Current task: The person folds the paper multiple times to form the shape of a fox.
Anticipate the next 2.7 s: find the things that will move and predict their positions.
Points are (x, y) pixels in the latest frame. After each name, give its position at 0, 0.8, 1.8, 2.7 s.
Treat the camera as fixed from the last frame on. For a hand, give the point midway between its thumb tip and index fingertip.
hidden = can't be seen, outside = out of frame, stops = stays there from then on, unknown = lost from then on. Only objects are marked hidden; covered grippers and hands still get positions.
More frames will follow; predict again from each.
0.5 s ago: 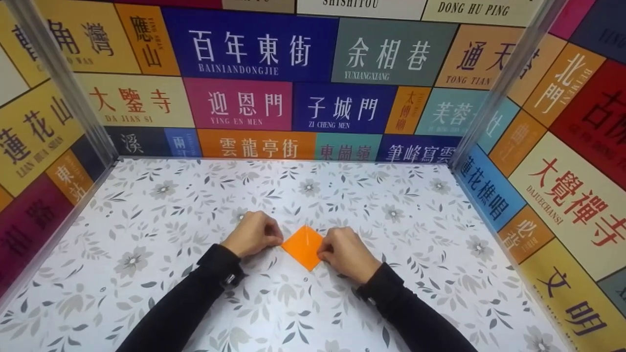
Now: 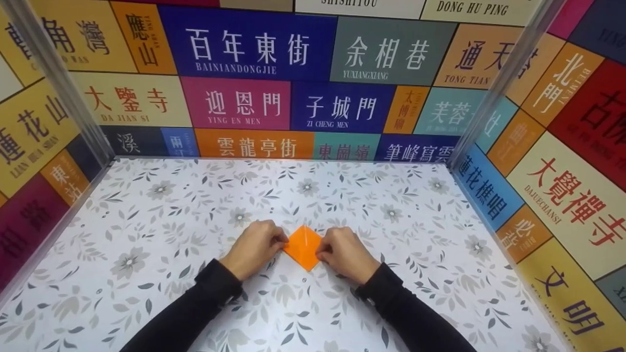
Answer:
left hand: (293, 239) (307, 254) (303, 255) (307, 258)

